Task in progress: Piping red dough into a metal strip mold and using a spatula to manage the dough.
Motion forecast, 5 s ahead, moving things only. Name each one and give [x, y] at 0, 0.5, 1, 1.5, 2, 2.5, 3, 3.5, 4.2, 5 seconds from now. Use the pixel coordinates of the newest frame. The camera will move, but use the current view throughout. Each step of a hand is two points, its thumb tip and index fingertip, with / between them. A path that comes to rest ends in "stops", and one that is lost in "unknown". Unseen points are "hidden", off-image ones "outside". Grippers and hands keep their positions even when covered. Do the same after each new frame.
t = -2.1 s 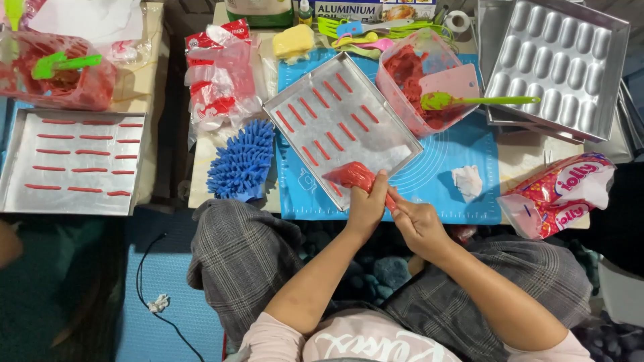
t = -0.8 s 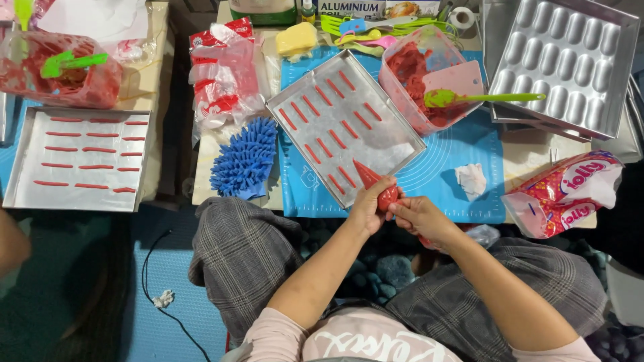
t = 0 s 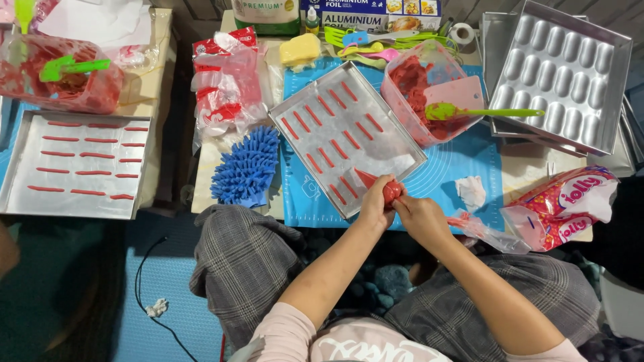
piping bag of red dough: [390, 191] [394, 188] [448, 162] [444, 159] [450, 156] [452, 157] [421, 167] [386, 195] [383, 190] [384, 190]
green spatula: [479, 113] [479, 113] [479, 113] [480, 118] [503, 100] [493, 111] [478, 112] stops
left hand: [395, 173]/[392, 181] [397, 171]/[395, 180] [466, 147]/[453, 163] [465, 159]/[455, 161] [469, 164]/[460, 167] [472, 165]/[461, 165] [438, 156]/[426, 158] [389, 178]/[388, 184] [386, 171]/[387, 179] [384, 172]/[387, 180]
right hand: [394, 201]/[402, 214] [396, 200]/[406, 215] [453, 178]/[459, 198] [496, 124]/[503, 115] [536, 120]/[537, 108] [524, 125]/[522, 119] [438, 188]/[434, 193] [393, 205]/[394, 214] [390, 202]/[386, 203] [389, 201]/[389, 208]

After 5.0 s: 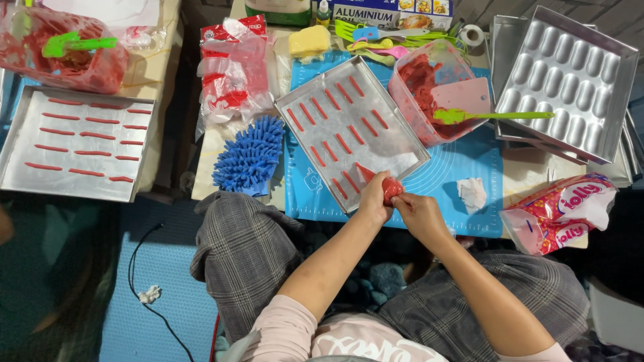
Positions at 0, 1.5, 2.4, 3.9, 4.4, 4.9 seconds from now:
piping bag of red dough: [389, 188] [395, 194] [398, 199] [402, 203] [404, 202] [410, 179]
left hand: [390, 170]/[392, 178] [388, 174]/[392, 184] [387, 178]/[395, 188] [391, 185]/[397, 193] [397, 182]/[401, 193] [399, 156]/[404, 166]
right hand: [395, 199]/[394, 206] [402, 202]/[399, 212] [405, 209]/[405, 222] [408, 210]/[406, 220] [410, 208]/[410, 220] [416, 189]/[417, 200]

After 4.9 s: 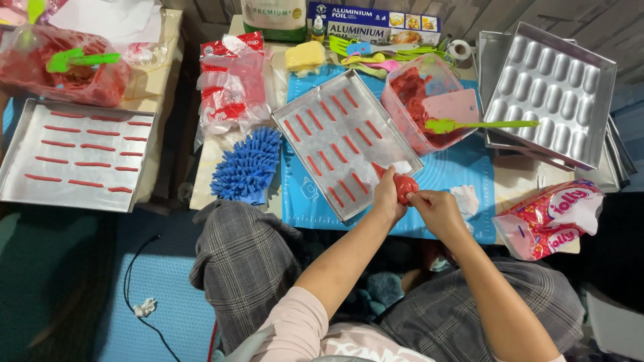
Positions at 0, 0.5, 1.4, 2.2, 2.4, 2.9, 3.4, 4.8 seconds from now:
right hand: [410, 197]/[411, 208] [406, 193]/[406, 202] [408, 195]/[407, 204] [408, 196]/[412, 212] [409, 197]/[412, 213] [412, 200]/[415, 216] [415, 203]/[415, 216] [425, 195]/[427, 216]

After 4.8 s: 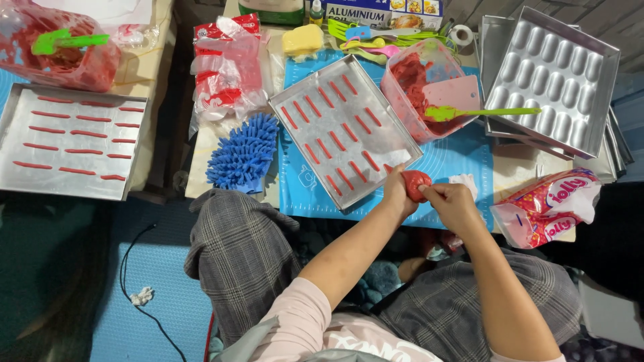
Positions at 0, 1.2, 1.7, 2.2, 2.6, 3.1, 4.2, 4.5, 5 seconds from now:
piping bag of red dough: [415, 184] [410, 169] [413, 172] [417, 176] [421, 179] [423, 180] [435, 167] [427, 163] [424, 159]
left hand: [403, 161]/[409, 172] [391, 145]/[401, 154] [393, 145]/[407, 156] [395, 149]/[410, 159] [398, 150]/[413, 160] [401, 154]/[415, 163] [407, 141]/[424, 145] [405, 140]/[420, 143] [398, 136]/[412, 140]
right hand: [425, 187]/[427, 208] [418, 175]/[421, 196] [422, 178]/[429, 200] [426, 181]/[437, 206] [428, 182]/[441, 208] [430, 184]/[444, 210] [447, 175]/[446, 194] [438, 170]/[435, 183] [434, 165]/[433, 180]

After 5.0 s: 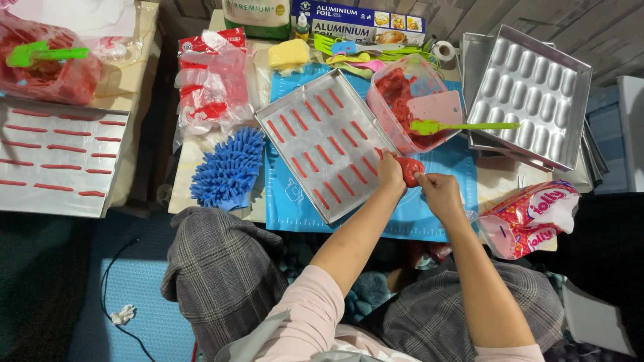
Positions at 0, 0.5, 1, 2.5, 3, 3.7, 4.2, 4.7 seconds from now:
piping bag of red dough: [411, 170] [411, 170] [415, 172] [423, 182] [424, 185] [426, 186] [406, 214] [368, 230]
left hand: [385, 147]/[399, 151] [385, 147]/[398, 153] [389, 150]/[403, 157] [399, 162]/[411, 167] [400, 165]/[410, 168] [412, 157]/[415, 172] [421, 206]/[414, 214] [391, 230]/[373, 220]
right hand: [421, 176]/[420, 191] [421, 176]/[421, 193] [426, 178]/[422, 192] [434, 188]/[434, 206] [434, 189]/[435, 208] [436, 190]/[439, 209] [513, 135]/[515, 132] [503, 111]/[494, 113]

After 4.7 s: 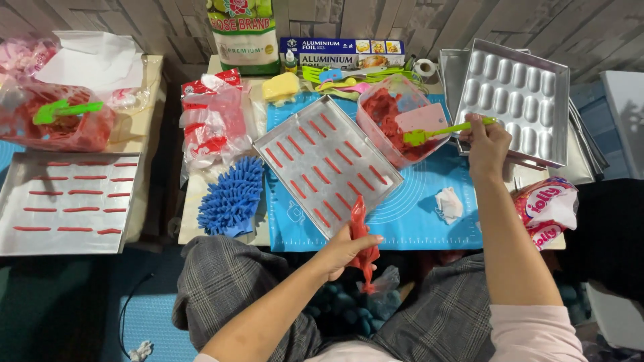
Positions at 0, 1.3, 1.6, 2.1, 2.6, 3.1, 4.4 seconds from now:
piping bag of red dough: [362, 239] [341, 229] [342, 230] [342, 231] [341, 230] [333, 229] [330, 232]
green spatula: [446, 131] [413, 129] [402, 131] [402, 129] [409, 126] [422, 161] [408, 166]
left hand: [383, 237]/[368, 230] [360, 227]/[347, 219] [359, 228]/[347, 219] [359, 230]/[347, 220] [359, 229]/[346, 219] [350, 231]/[339, 221] [348, 237]/[336, 223]
right hand: [479, 114]/[471, 117] [436, 128]/[423, 126] [420, 127]/[408, 127] [422, 125]/[409, 125] [441, 123]/[425, 121] [436, 152]/[437, 152] [417, 157]/[417, 156]

